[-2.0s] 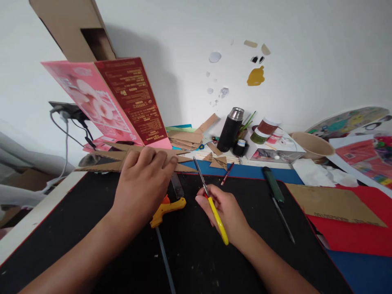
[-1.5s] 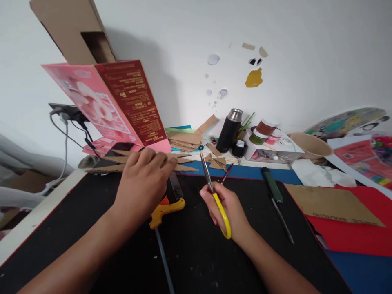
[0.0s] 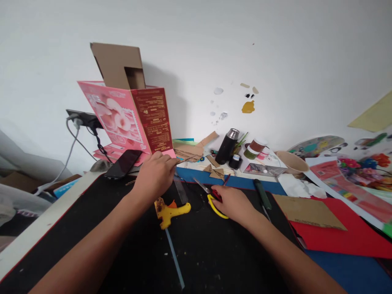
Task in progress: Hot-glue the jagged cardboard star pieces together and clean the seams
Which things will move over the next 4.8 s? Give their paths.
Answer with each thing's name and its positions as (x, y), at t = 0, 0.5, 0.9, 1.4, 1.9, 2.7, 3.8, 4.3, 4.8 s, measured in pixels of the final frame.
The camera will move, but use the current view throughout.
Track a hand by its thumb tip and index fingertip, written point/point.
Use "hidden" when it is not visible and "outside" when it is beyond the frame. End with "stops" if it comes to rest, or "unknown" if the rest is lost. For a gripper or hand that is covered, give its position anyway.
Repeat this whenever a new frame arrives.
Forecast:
jagged cardboard star piece: (160, 167) (159, 165) (159, 164) (157, 145) (166, 159) (163, 150) (158, 149) stops
yellow hot glue gun: (167, 213) (167, 213) (165, 213) (187, 184) (224, 169) (218, 177) stops
left hand: (175, 165)/(179, 162) (173, 163)/(178, 162) (172, 163)/(175, 165) (158, 147)/(157, 154) (171, 163)/(177, 156) (169, 159)/(179, 151) stops
right hand: (212, 200)/(212, 193) (180, 225)/(178, 205) (172, 218)/(172, 205) (188, 189)/(187, 190) (225, 169)/(216, 176) (213, 177)/(209, 194) stops

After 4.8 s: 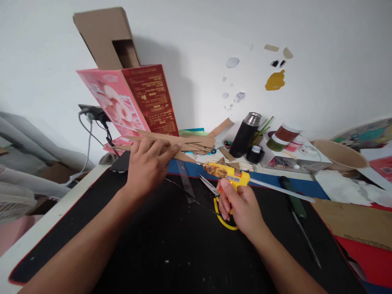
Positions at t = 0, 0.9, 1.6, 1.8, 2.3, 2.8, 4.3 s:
jagged cardboard star piece: (157, 142) (162, 152) (162, 153) (162, 152) (160, 149) (160, 149) (162, 152)
left hand: (169, 154)/(181, 144) (176, 156)/(184, 150) stops

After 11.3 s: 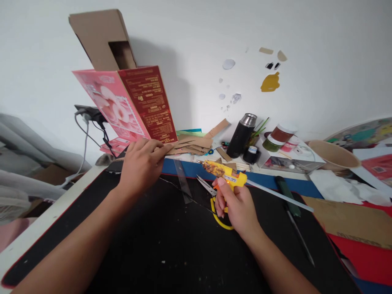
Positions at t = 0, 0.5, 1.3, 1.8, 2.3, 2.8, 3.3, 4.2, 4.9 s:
jagged cardboard star piece: (156, 152) (153, 151) (160, 157) (168, 167) (166, 168) (165, 156) (169, 157) stops
yellow hot glue gun: (227, 175) (183, 217) (174, 224) stops
left hand: (167, 152)/(173, 146) (166, 152)/(173, 144) (174, 162)/(185, 155) (183, 174)/(192, 171) (180, 173)/(190, 171) (177, 166)/(190, 159) (181, 168)/(194, 162) stops
right hand: (218, 176)/(213, 193) (185, 222)/(182, 213) (202, 190)/(201, 190) (210, 184)/(207, 181) (211, 185)/(207, 184) (211, 178)/(208, 187) (212, 177)/(207, 191) (211, 179)/(210, 192) (210, 180)/(209, 192)

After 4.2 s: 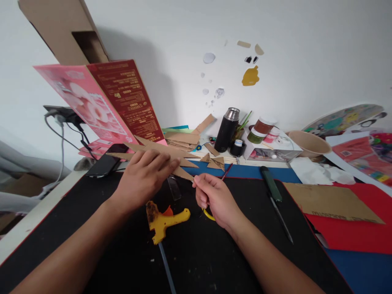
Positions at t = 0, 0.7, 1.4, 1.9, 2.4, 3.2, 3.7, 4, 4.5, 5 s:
jagged cardboard star piece: (151, 155) (151, 156) (145, 154) (148, 157) (152, 157) (145, 165) (147, 167) (149, 169) (151, 171) (152, 169)
left hand: (165, 167)/(179, 160) (164, 167)/(179, 160) (159, 162)/(171, 155) (162, 164)/(175, 157) (167, 169)/(179, 162) (161, 166)/(171, 157) (164, 167)/(173, 160) (165, 169)/(175, 161) (167, 171)/(177, 163) (167, 171)/(178, 165)
right hand: (194, 174)/(195, 187) (194, 175)/(194, 187) (209, 164)/(216, 182) (189, 180)/(189, 189) (194, 174)/(194, 189) (195, 172)/(199, 188) (192, 176)/(193, 186) (194, 175)/(197, 189) (192, 175)/(201, 191) (190, 179)/(191, 187)

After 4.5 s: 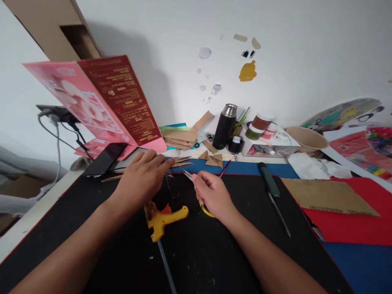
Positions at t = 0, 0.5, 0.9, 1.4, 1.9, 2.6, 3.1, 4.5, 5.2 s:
right hand: (190, 173)/(198, 189) (187, 177)/(188, 185) (195, 167)/(192, 184) (193, 171)/(193, 185) (193, 170)/(199, 187) (186, 177)/(189, 188) (187, 176)/(200, 195) (193, 170)/(193, 186) (193, 170)/(191, 181)

